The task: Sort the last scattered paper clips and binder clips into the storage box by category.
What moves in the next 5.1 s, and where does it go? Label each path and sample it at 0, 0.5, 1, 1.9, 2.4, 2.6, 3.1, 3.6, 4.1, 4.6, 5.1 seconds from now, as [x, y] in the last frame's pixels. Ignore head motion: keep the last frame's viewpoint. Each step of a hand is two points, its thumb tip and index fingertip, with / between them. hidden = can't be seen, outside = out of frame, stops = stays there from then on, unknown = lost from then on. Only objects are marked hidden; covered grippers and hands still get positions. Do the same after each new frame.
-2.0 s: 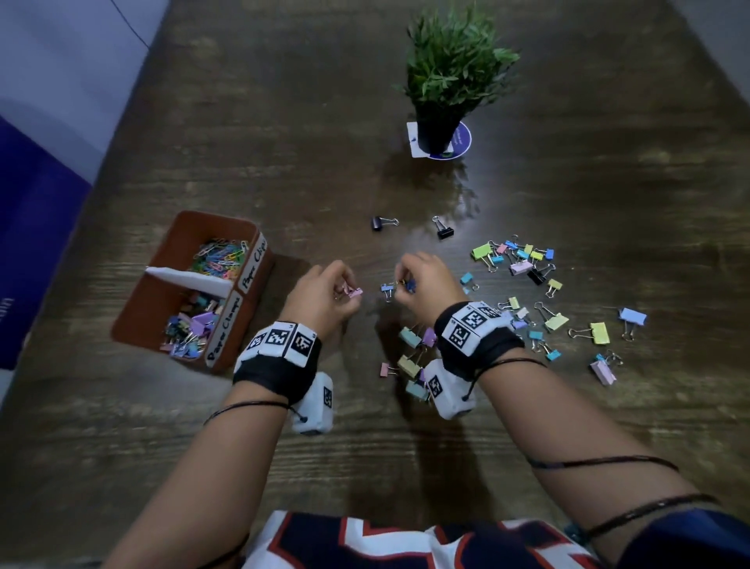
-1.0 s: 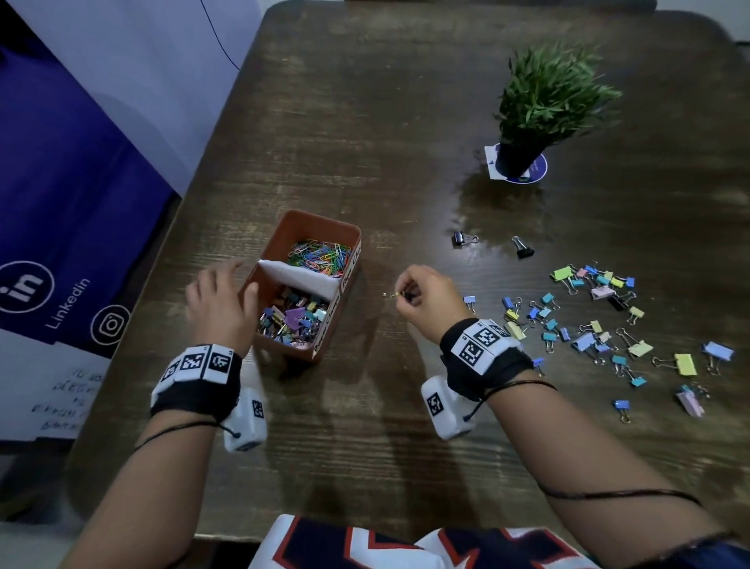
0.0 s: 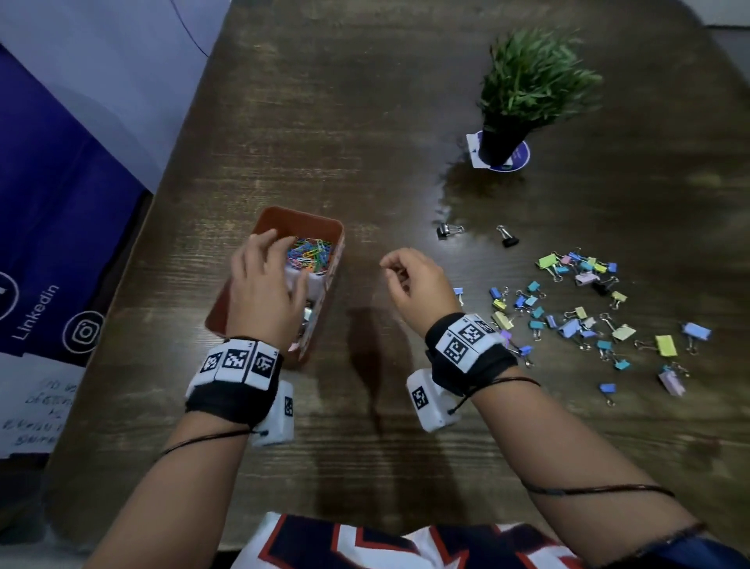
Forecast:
small light blue binder clips: [458, 292] [458, 292] [498, 291] [491, 306] [464, 295] [397, 288] hidden hidden hidden hidden hidden
bunch of blue and teal binder clips: [521, 302] [521, 302] [526, 307] [543, 335] [531, 303] [476, 293] [387, 305] [282, 315] hidden hidden hidden
left hand: [301, 273]/[289, 243] [451, 306]/[479, 284] [500, 292]/[495, 283] [490, 311]/[495, 303] [468, 303]/[472, 298] [405, 295]/[407, 290] [283, 313]/[278, 295] [246, 311]/[227, 280] [263, 315]/[242, 273] [457, 371]/[443, 342] [468, 367]/[461, 358]
right hand: [390, 271]/[384, 268] [536, 306]/[522, 293] [530, 310]/[521, 303] [549, 333]/[547, 330] [520, 311]/[520, 305] [464, 301]/[464, 296] [378, 312]/[376, 309] [276, 323]/[270, 317] [348, 312]/[331, 307] [538, 334]/[535, 324] [537, 350]/[533, 345]

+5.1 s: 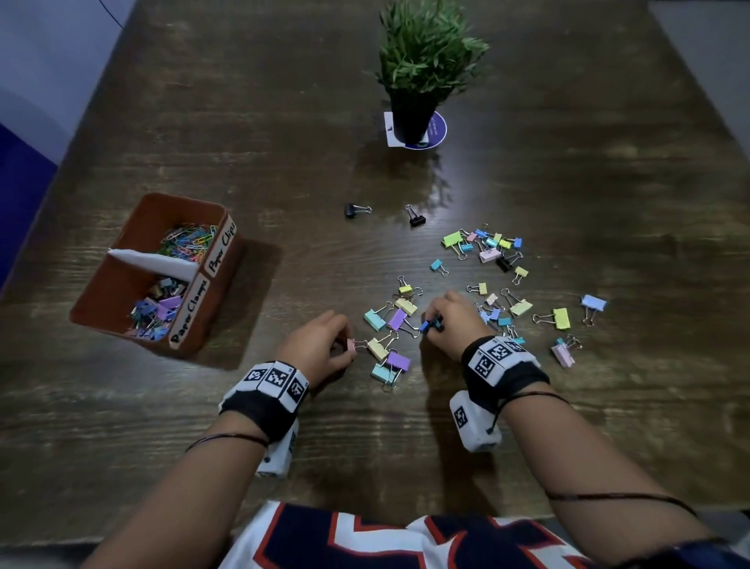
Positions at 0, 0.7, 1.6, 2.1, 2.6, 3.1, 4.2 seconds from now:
pink and pale yellow binder clips: [363, 347] [375, 352] [227, 279] hidden hidden hidden hidden
small blue and teal binder clips: [429, 325] [423, 321] [366, 297] [247, 288] [124, 309] hidden hidden
mint binder clip: [374, 319] [374, 319] [374, 319] [374, 319] [374, 319] hidden [229, 276]
purple binder clip: [396, 319] [396, 319] [396, 319] [396, 319] [396, 319] [396, 319] [348, 296]
left hand: [355, 348]/[350, 340] [386, 355]/[381, 349] [230, 288]/[223, 279] [125, 307]/[112, 279] [112, 307]/[95, 273] [266, 308]/[260, 268] [236, 283]/[239, 268]
right hand: [431, 329]/[428, 323] [424, 325]/[422, 317] [368, 303]/[368, 296] [249, 293]/[245, 288] [135, 304]/[123, 294] [331, 319]/[328, 310] [350, 298]/[336, 287]

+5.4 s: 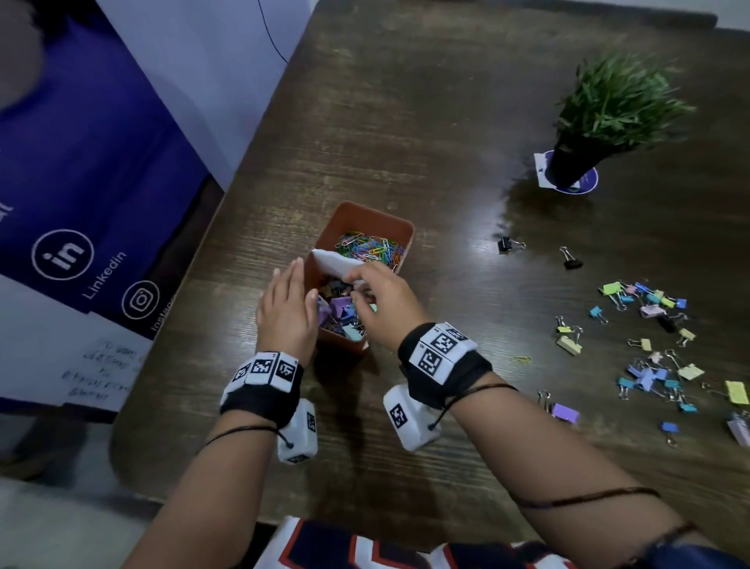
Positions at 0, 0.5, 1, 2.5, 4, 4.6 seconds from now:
mint binder clip: [542, 416] [542, 416] [543, 418] [333, 310] hidden hidden
purple binder clip: [565, 413] [574, 414] [583, 414] [394, 300] [435, 334] [449, 339]
left hand: [307, 291]/[296, 260] [436, 299]/[432, 291] [548, 430]/[544, 401] [338, 304]/[334, 304] [532, 361]/[522, 350] [462, 326]/[460, 316]
right hand: [356, 292]/[345, 282] [530, 337]/[515, 328] [558, 422]/[555, 397] [385, 302]/[376, 295] [558, 362]/[551, 351] [522, 366]/[526, 357]

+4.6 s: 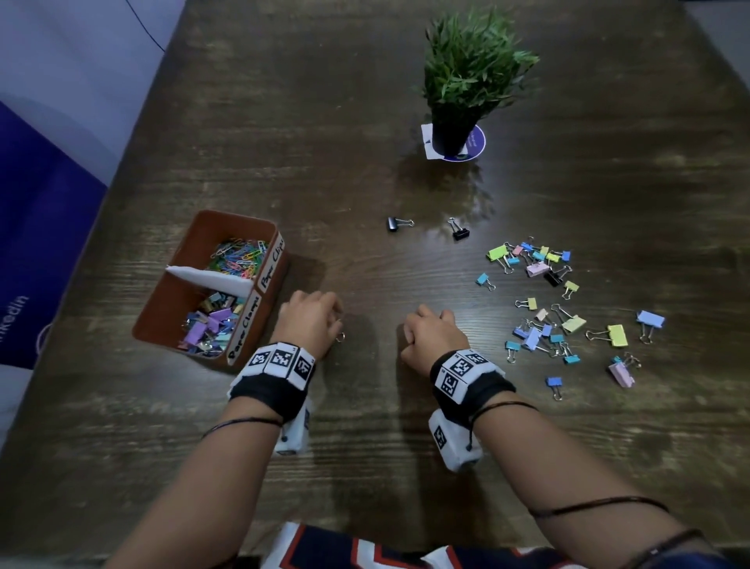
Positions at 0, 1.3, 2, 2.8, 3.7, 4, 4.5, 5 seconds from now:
purple binder clip: [334, 333] [198, 316] hidden hidden hidden hidden hidden hidden
lime green binder clip: [497, 252] [497, 252] [497, 252] [497, 252] [478, 288] [466, 304] [327, 269] [223, 322]
bunch of teal and pastel binder clips: hidden hidden hidden [535, 269] [531, 289] [524, 301] [398, 273] [328, 277]
left hand: [340, 318]/[340, 308] [171, 321]/[184, 298] [397, 307]/[409, 290] [495, 271]/[496, 261] [481, 289]/[479, 285] [461, 307]/[464, 301] [326, 278]/[328, 263] [200, 310]/[195, 287]
right hand: [409, 347]/[410, 338] [215, 309]/[203, 307] [453, 331]/[447, 333] [528, 276]/[529, 265] [538, 295]/[528, 291] [531, 315]/[524, 309] [395, 288]/[391, 286] [324, 290]/[321, 289]

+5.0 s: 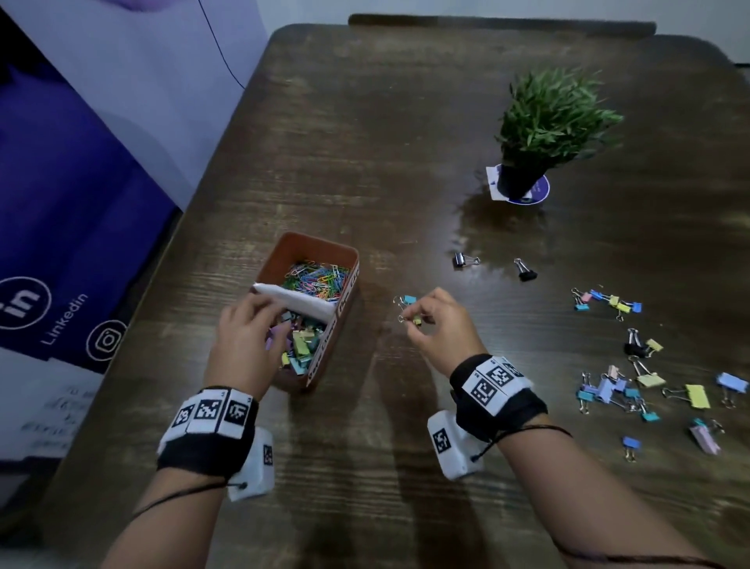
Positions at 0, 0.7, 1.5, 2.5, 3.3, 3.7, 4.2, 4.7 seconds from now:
bunch of teal and pastel binder clips: [410, 309] [274, 340] hidden hidden hidden hidden hidden hidden
black binder clip: [459, 260] [459, 260] [459, 260] [469, 297] hidden hidden hidden hidden
black binder clip: [526, 273] [526, 273] [526, 273] [514, 319] [326, 320] [284, 352] hidden hidden
left hand: [282, 328]/[279, 306] [246, 308]/[237, 278] [465, 287]/[463, 257] [468, 304]/[474, 287] [256, 333]/[245, 304] [259, 334]/[243, 302] [494, 329]/[488, 289] [588, 316]/[605, 282]
right hand: [405, 321]/[403, 320] [280, 341]/[276, 338] [531, 289]/[528, 273] [512, 331]/[509, 327] [329, 327]/[320, 322] [300, 351]/[302, 353] [572, 341]/[563, 330] [631, 315]/[637, 291]

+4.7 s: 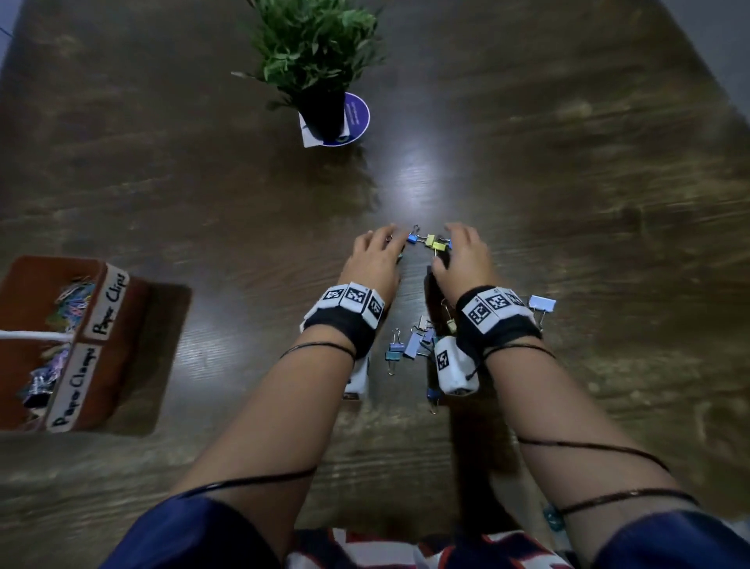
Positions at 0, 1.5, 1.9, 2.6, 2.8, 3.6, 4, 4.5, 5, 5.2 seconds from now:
small pink and teal binder clips: [396, 249] [328, 330] [275, 340] [25, 386] hidden hidden hidden hidden hidden hidden
bunch of yellow and blue binder clips: [437, 244] [387, 329] [349, 327] [100, 339] outside hidden hidden hidden hidden hidden
teal and light blue binder clips: [395, 352] [395, 352] [395, 352] [395, 352] [395, 352] [395, 352] [371, 374] [367, 367] [354, 370] [350, 371]
black binder clip: [429, 311] [429, 311] [429, 311] [429, 311] [429, 311] [429, 311] [440, 338] [437, 342] [419, 340] [408, 342]
left hand: [393, 266]/[407, 224] [322, 335]/[330, 328] [274, 349]/[281, 341] [16, 395]/[3, 365] outside [279, 369]/[269, 319] [383, 385]/[387, 343] [372, 376]/[372, 361] [360, 373]/[358, 371] [353, 373]/[354, 372]
right hand: [437, 255]/[446, 225] [387, 339]/[383, 339] [349, 337]/[342, 338] [86, 329]/[73, 336] outside [345, 324]/[344, 307] [439, 351]/[428, 332] [430, 353]/[430, 341] [409, 350]/[409, 338] [398, 349]/[401, 340]

